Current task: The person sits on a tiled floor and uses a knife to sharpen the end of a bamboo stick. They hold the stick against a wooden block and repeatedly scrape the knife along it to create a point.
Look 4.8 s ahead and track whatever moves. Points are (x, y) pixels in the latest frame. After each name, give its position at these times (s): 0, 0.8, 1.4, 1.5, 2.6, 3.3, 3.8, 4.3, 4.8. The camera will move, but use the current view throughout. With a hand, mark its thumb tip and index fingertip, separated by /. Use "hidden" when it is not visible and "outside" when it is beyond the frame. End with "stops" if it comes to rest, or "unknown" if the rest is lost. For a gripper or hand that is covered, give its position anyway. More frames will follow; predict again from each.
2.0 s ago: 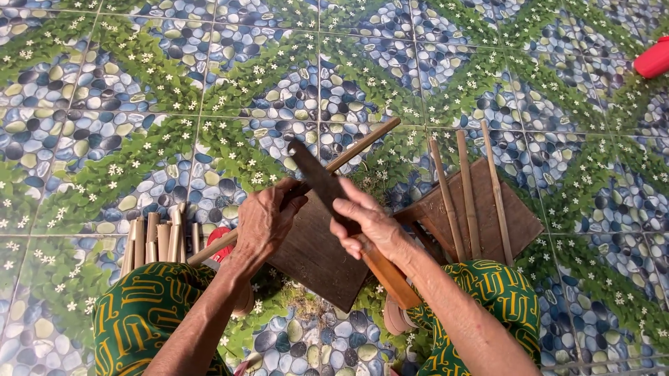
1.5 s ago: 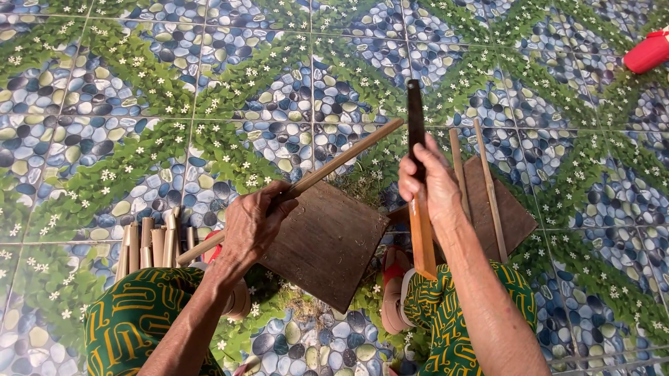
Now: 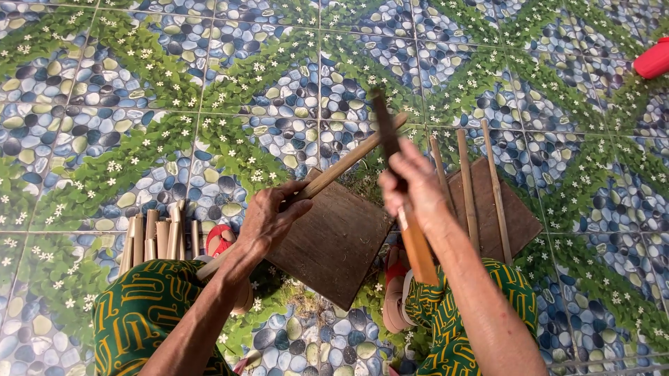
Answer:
knife with orange wooden handle: (400, 184) (405, 185) (409, 182) (407, 182) (348, 240) (411, 200) (411, 199) (414, 198) (424, 192)
long bamboo stick: (305, 194) (310, 194) (316, 181) (314, 181) (313, 192) (306, 187) (303, 186) stops
left hand: (308, 201)/(308, 187) (315, 203)/(313, 185) (305, 197)/(310, 179) (303, 194)/(309, 179) (307, 197)/(306, 206) (305, 193)/(298, 197) (303, 194)/(291, 199) (300, 195)/(290, 199) (299, 192)/(296, 192)
right hand: (396, 157)/(398, 134) (401, 160)/(401, 137) (408, 153)/(408, 133) (406, 153)/(410, 135) (338, 215)/(341, 187) (405, 172)/(402, 147) (408, 172)/(418, 137) (411, 169)/(418, 137) (426, 164)/(426, 142)

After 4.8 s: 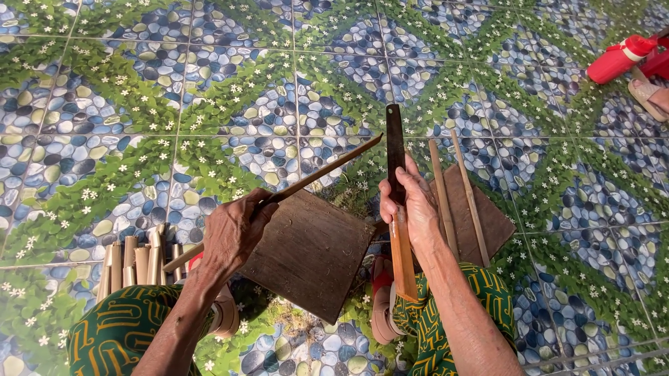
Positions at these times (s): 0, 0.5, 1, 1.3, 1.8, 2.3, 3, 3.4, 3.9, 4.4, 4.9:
knife with orange wooden handle: (398, 198) (328, 246) (407, 194) (340, 231) (347, 227) (407, 192) (361, 213) (372, 211) (362, 214) stops
long bamboo stick: (276, 200) (285, 202) (281, 198) (287, 201) (288, 201) (289, 206) stops
left hand: (275, 206)/(273, 206) (284, 208)/(286, 207) (274, 205)/(278, 204) (281, 204)/(289, 199) (279, 203)/(289, 190) (277, 210)/(286, 197) (287, 217)/(288, 196) (284, 209)/(286, 201) (285, 211)/(280, 226) (286, 207)/(287, 228) (289, 212)/(286, 229)
right hand: (398, 172)/(397, 151) (314, 222)/(310, 189) (404, 167)/(405, 148) (337, 206)/(332, 182) (337, 204)/(327, 177) (407, 169)/(407, 142) (354, 190)/(348, 164) (366, 188)/(360, 163) (354, 193)/(350, 169) (353, 196)/(346, 172) (348, 193)/(342, 166)

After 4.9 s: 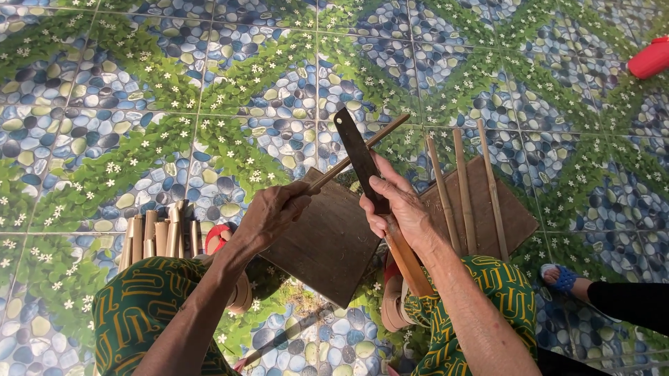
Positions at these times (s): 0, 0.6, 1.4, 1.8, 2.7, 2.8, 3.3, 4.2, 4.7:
knife with orange wooden handle: (380, 203) (423, 183) (401, 193) (407, 190) (355, 225) (346, 233) (381, 203) (344, 231) (356, 221)
left hand: (309, 195)/(306, 213) (300, 200)/(303, 211) (304, 201)/(306, 197) (305, 197)/(307, 198) (305, 193)/(304, 201) (307, 194)/(304, 202) (304, 196)/(308, 199) (299, 193)/(298, 207) (306, 195)/(311, 192)
right hand: (371, 180)/(365, 152) (423, 158)/(424, 134) (396, 168)/(399, 134) (403, 166)/(406, 135) (346, 202)/(340, 171) (333, 210)/(327, 178) (375, 181)/(375, 157) (334, 212)/(329, 182) (343, 195)/(336, 169)

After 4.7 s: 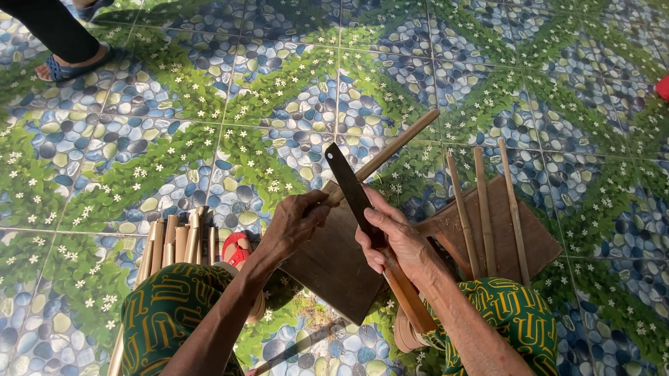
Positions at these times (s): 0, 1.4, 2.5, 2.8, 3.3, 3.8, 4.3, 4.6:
knife with orange wooden handle: (376, 237) (373, 235) (369, 243) (385, 230) (362, 245) (366, 240) (393, 220) (367, 240)
right hand: (365, 210)/(358, 184) (364, 212)/(364, 184) (359, 218)/(358, 186) (375, 204)/(378, 175) (349, 221)/(349, 188) (356, 219)/(359, 190) (383, 196)/(385, 172) (355, 219)/(354, 188)

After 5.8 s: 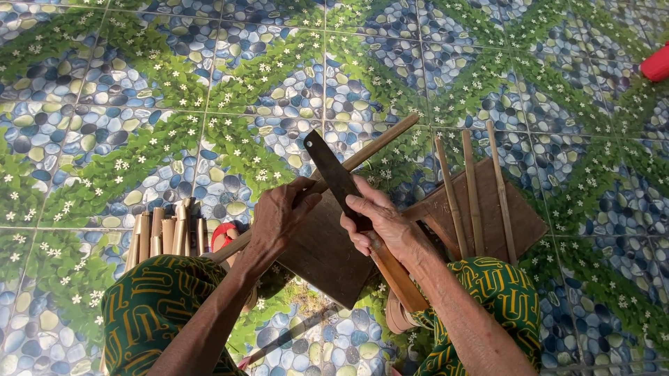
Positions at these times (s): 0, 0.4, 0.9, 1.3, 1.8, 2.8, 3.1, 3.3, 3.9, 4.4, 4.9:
knife with orange wooden handle: (362, 221) (424, 188) (355, 229) (364, 222) (427, 184) (372, 212) (368, 218) (366, 218) (366, 220) (433, 184) (378, 213)
left hand: (319, 192)/(317, 187) (312, 198)/(311, 195) (313, 189)/(310, 187) (316, 188)/(315, 185) (309, 201)/(310, 198) (309, 185)/(306, 177) (321, 196)/(315, 182) (319, 198)/(314, 182) (319, 195)/(313, 183) (307, 203)/(302, 187) (314, 196)/(309, 178)
right hand: (351, 200)/(353, 174) (422, 162)/(419, 143) (344, 207)/(335, 177) (352, 202)/(344, 171) (427, 160)/(427, 132) (368, 188)/(369, 164) (359, 193)/(358, 165) (357, 195)/(357, 167) (355, 198)/(355, 169) (431, 159)/(436, 135) (368, 190)/(361, 160)

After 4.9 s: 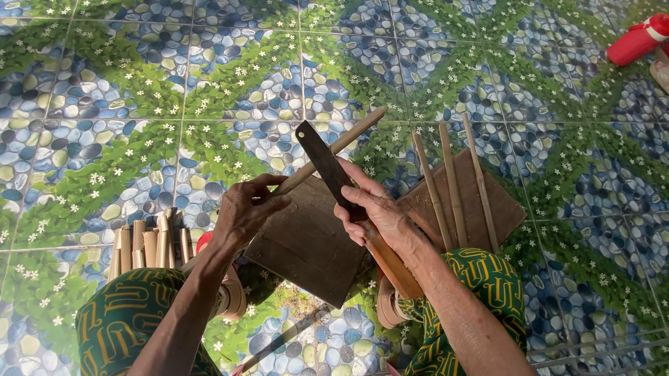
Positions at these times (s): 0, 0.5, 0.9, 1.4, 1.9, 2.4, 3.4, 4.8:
knife with orange wooden handle: (355, 211) (360, 209) (388, 186) (424, 176) (404, 181) (351, 266) (388, 206) (352, 206)
long bamboo stick: (283, 189) (286, 188) (286, 193) (274, 187) (269, 183) (260, 177) (276, 180) (295, 190)
left hand: (291, 199)/(285, 181) (294, 199)/(289, 182) (293, 203)/(288, 185) (278, 192)/(272, 179) (275, 187)/(268, 181) (271, 174)/(262, 171) (281, 183)/(276, 173) (281, 188)/(290, 198)
right hand: (343, 189)/(336, 159) (348, 185)/(340, 156) (379, 163)/(376, 135) (424, 149)/(429, 122) (405, 160)/(410, 135) (343, 264)/(345, 259) (393, 188)/(395, 174) (346, 191)/(346, 163)

